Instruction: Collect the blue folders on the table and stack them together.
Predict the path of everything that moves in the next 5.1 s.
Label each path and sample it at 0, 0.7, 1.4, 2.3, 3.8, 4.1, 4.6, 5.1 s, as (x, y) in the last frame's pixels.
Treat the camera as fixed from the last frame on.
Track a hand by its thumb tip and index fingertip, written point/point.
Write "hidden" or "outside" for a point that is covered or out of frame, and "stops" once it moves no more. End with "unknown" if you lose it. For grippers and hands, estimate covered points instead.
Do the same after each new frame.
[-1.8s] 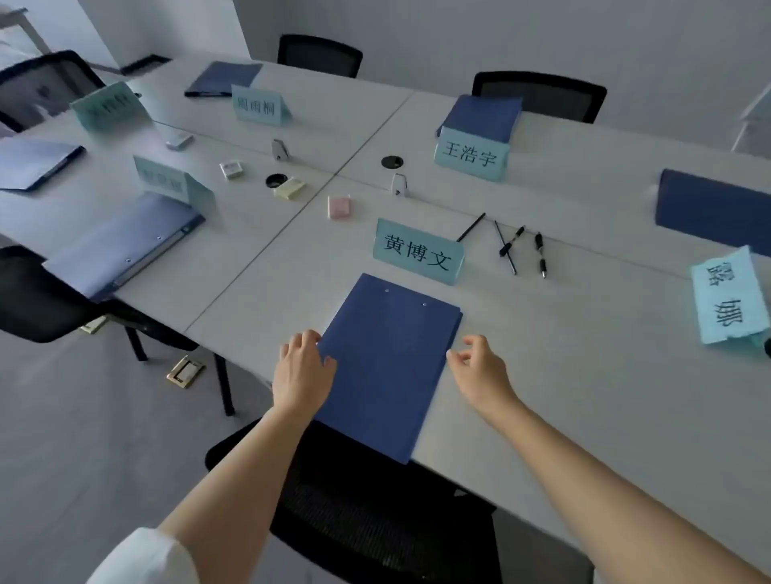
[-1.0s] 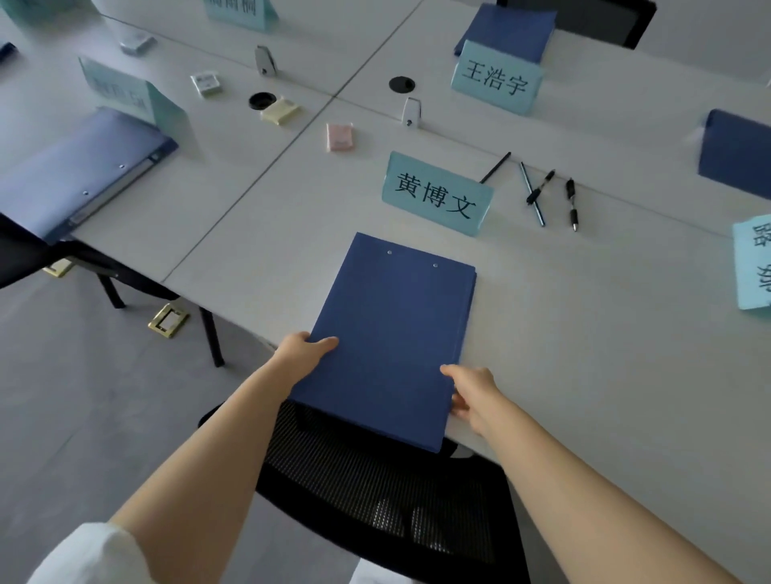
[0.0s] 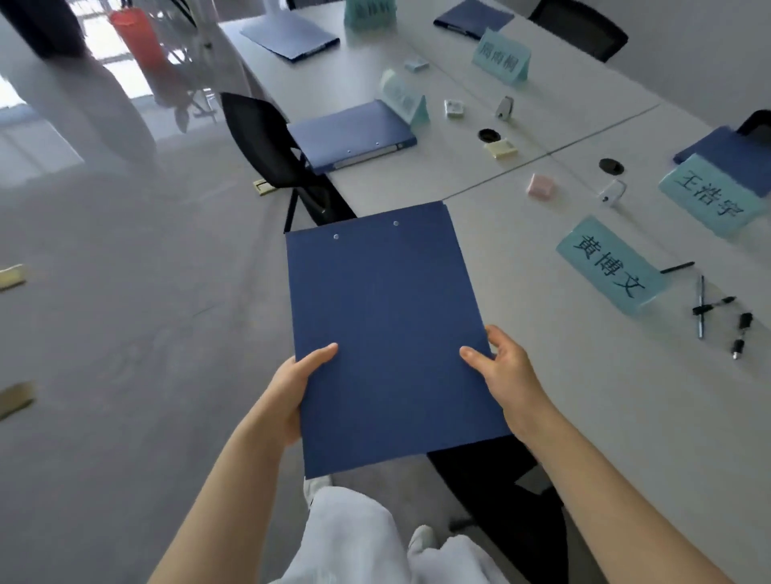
blue folder: (388, 340) (188, 212) (196, 122) (198, 100) hidden hidden hidden hidden
blue folder: (352, 135) (352, 135) (352, 131) (292, 76) (123, 42) (146, 14) outside outside
left hand: (340, 348)/(348, 350) (137, 208)/(151, 219) (164, 113)/(173, 129) (168, 83)/(180, 101) (67, 2)/(83, 12) outside outside outside
right hand: (464, 348)/(458, 337) (264, 205)/(262, 209) (317, 151)/(324, 170) (288, 94)/(287, 91) (145, 12)/(145, 22) outside outside outside

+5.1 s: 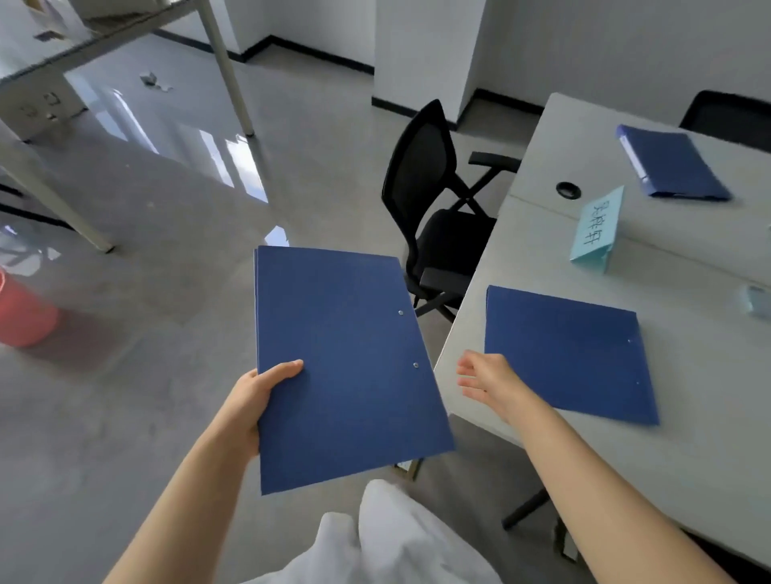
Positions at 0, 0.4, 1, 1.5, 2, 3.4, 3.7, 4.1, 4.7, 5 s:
blue folder: (343, 365) (356, 278) (336, 234) (319, 227) (304, 210) hidden hidden hidden hidden hidden
blue folder: (569, 353) (568, 355) (509, 341) (508, 343) (518, 297) (324, 91) (328, 80) (346, 65) (426, 48) (461, 43)
left hand: (305, 363)/(309, 368) (328, 268)/(329, 276) (316, 220)/(315, 228) (298, 213)/(300, 220) (279, 195)/(284, 202) (283, 59)/(291, 71) (288, 37)/(296, 48) (313, 11)/(320, 22) outside/(410, 6) outside
right hand: (466, 359)/(459, 371) (473, 328)/(494, 329) (444, 304)/(436, 312) (441, 342)/(432, 347) (449, 287)/(457, 285) (360, 87)/(367, 102) (369, 55)/(366, 77) (373, 34)/(384, 37) (455, 15)/(455, 30) (491, 9)/(489, 25)

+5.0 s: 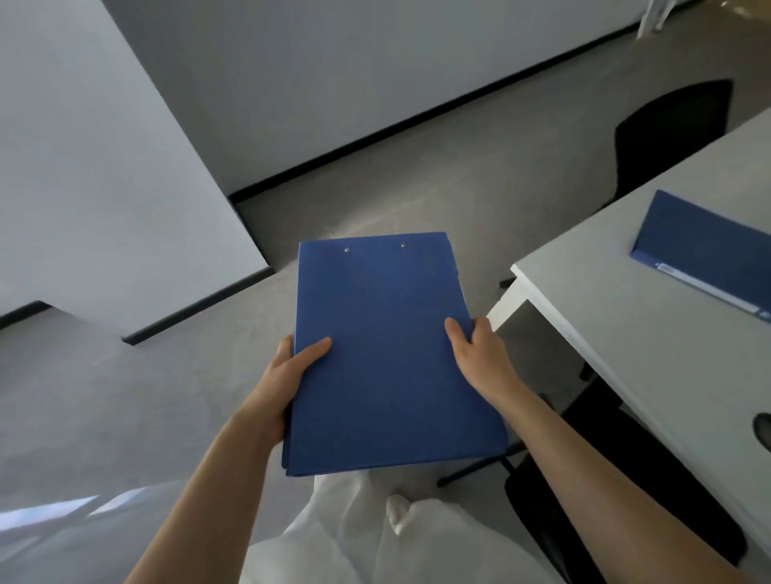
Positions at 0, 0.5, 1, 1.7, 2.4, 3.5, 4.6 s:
blue folder: (385, 354) (383, 203) (480, 136) (572, 65) (626, 58) (641, 61) (634, 35)
blue folder: (708, 250) (708, 250) (708, 250) (708, 250) (689, 238) (668, 245) (728, 155)
left hand: (332, 340)/(324, 332) (346, 177)/(350, 176) (454, 103)/(455, 109) (557, 40)/(554, 48) (621, 32)/(620, 39) (644, 37)/(649, 45) (632, 10)/(637, 20)
right hand: (448, 316)/(456, 330) (443, 198)/(445, 215) (533, 136)/(532, 158) (626, 161)/(618, 172) (617, 182)/(642, 190) (622, 204)/(598, 223) (675, 105)/(675, 118)

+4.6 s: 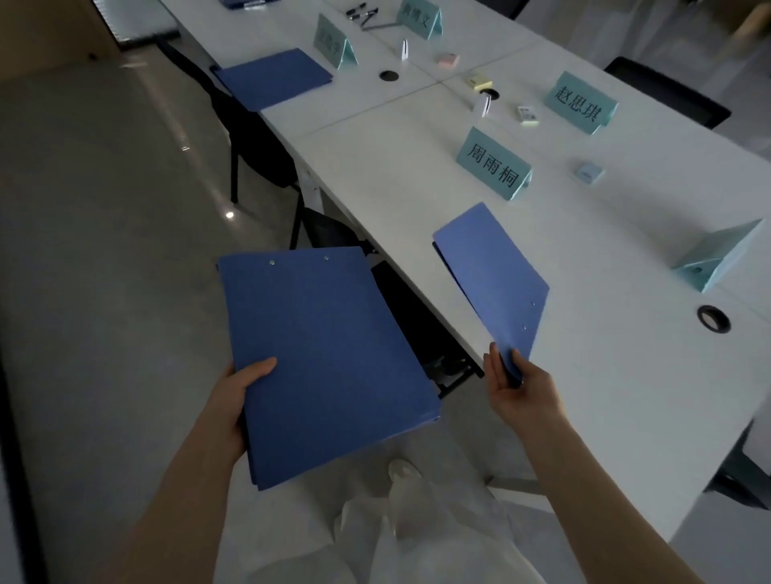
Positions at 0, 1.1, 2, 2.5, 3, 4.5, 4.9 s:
blue folder: (496, 283) (173, 312) (129, 152) (145, 100) (148, 54) (67, 28) hidden
blue folder: (273, 78) (273, 78) (273, 78) (273, 78) (276, 77) (142, 25) (76, 30)
left hand: (280, 359)/(277, 342) (96, 316)/(107, 317) (62, 116)/(74, 131) (88, 55)/(97, 69) (112, 25)/(115, 38) outside/(81, 21) outside/(28, 17)
right hand: (506, 352)/(500, 345) (252, 284)/(274, 297) (158, 108)/(170, 120) (185, 63)/(182, 74) (249, 86)/(258, 107) outside outside/(99, 0)

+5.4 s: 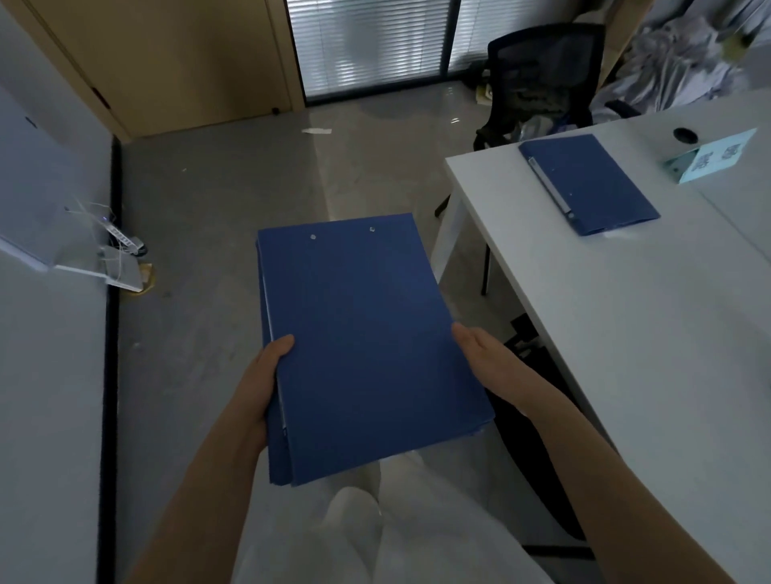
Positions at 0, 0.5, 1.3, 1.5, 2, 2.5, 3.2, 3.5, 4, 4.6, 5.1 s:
blue folder: (367, 346) (386, 211) (382, 88) (401, 79) (456, 57) (473, 38) (491, 14) (500, 15) (513, 5) hidden hidden
blue folder: (588, 183) (588, 183) (588, 183) (588, 183) (588, 183) (571, 179) (564, 166) (584, 133) (602, 14) outside outside
left hand: (296, 335)/(309, 341) (338, 183)/(344, 198) (354, 55)/(358, 73) (376, 52)/(381, 62) (441, 24)/(444, 40) (465, 8)/(465, 25) outside outside/(497, 2) outside outside outside
right hand: (450, 322)/(440, 339) (432, 198)/(432, 212) (418, 85)/(422, 106) (440, 78)/(436, 99) (528, 122)/(523, 124) (508, 133)/(515, 140) (523, 119)/(513, 120) (558, 78)/(554, 71) outside outside outside

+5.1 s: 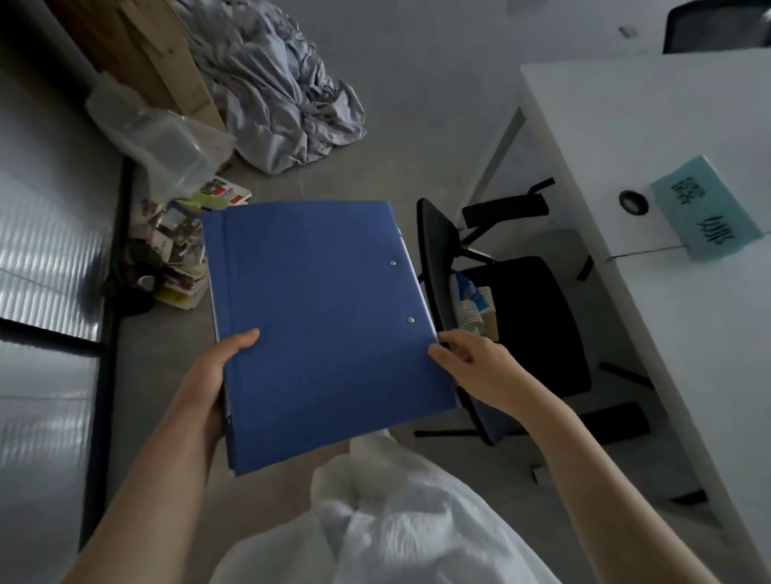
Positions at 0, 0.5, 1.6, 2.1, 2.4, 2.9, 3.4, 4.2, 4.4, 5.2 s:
blue folder: (328, 331) (352, 194) (404, 35) (486, 2) outside (579, 4) (654, 37) (634, 60) (633, 67) (635, 93)
left hand: (260, 330)/(272, 330) (311, 120)/(314, 150) outside outside outside outside outside (659, 21)/(688, 20) (659, 27)/(685, 34) (666, 42)/(680, 66)
right hand: (430, 347)/(431, 340) (429, 160)/(426, 144) outside/(446, 15) outside outside outside (647, 10)/(665, 27) (624, 36)/(645, 51) (627, 36)/(643, 59) (634, 53)/(623, 84)

